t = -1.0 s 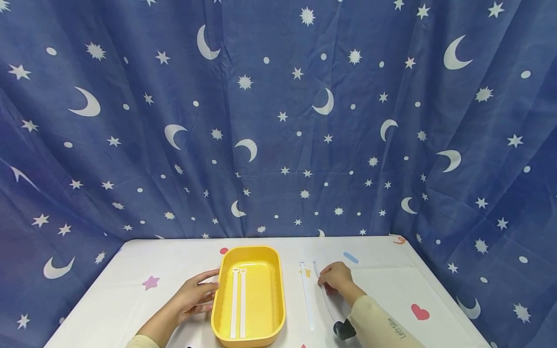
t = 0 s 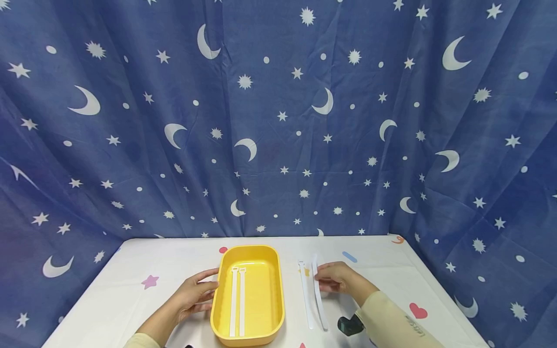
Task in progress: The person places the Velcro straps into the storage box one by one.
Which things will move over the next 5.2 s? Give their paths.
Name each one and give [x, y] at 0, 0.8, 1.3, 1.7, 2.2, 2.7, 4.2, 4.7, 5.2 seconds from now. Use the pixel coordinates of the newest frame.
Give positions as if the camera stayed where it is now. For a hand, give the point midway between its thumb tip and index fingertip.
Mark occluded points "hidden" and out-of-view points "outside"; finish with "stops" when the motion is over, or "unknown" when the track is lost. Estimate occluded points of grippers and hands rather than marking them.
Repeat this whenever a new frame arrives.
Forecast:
white Velcro strap: [317, 293] [308, 292] [302, 292] [295, 291] [286, 288] [275, 286] [254, 293] [252, 293] [247, 295]
right hand: [314, 276] [307, 276] [299, 273] [291, 272] [281, 271] [273, 271] [253, 278] [250, 281] [248, 284]

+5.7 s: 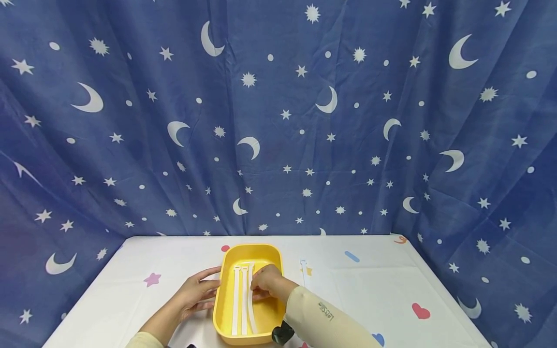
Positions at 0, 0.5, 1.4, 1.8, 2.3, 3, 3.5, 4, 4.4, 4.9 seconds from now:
white Velcro strap: [305, 275] [305, 275] [305, 275] [305, 275] [305, 275] [305, 275] [305, 275] [305, 275] [305, 275] [311, 296]
right hand: [250, 286] [251, 289] [250, 292] [248, 289] [269, 261] [307, 259] [309, 271] [306, 278] stops

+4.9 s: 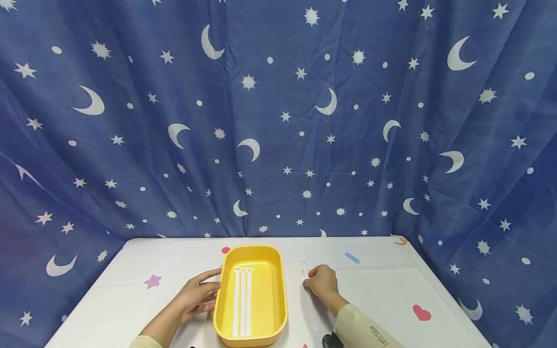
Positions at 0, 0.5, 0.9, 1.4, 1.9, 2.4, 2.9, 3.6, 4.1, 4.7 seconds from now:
white Velcro strap: [310, 295] [311, 295] [311, 294] [308, 294] [307, 295] [307, 300] [305, 302] [299, 300] [290, 299] [278, 297]
right hand: [306, 281] [307, 281] [308, 281] [306, 281] [305, 280] [303, 282] [300, 283] [293, 280] [286, 279] [276, 278]

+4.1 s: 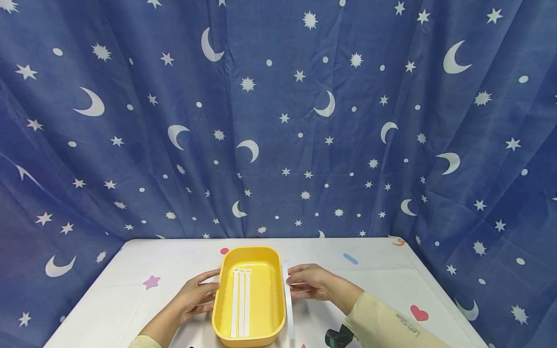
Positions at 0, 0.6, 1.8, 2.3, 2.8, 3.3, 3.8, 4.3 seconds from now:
white Velcro strap: [288, 299] [277, 297] [261, 292] [256, 294] [252, 297] [251, 300] stops
right hand: [284, 279] [275, 278] [260, 275] [256, 279] [254, 284] [254, 287] stops

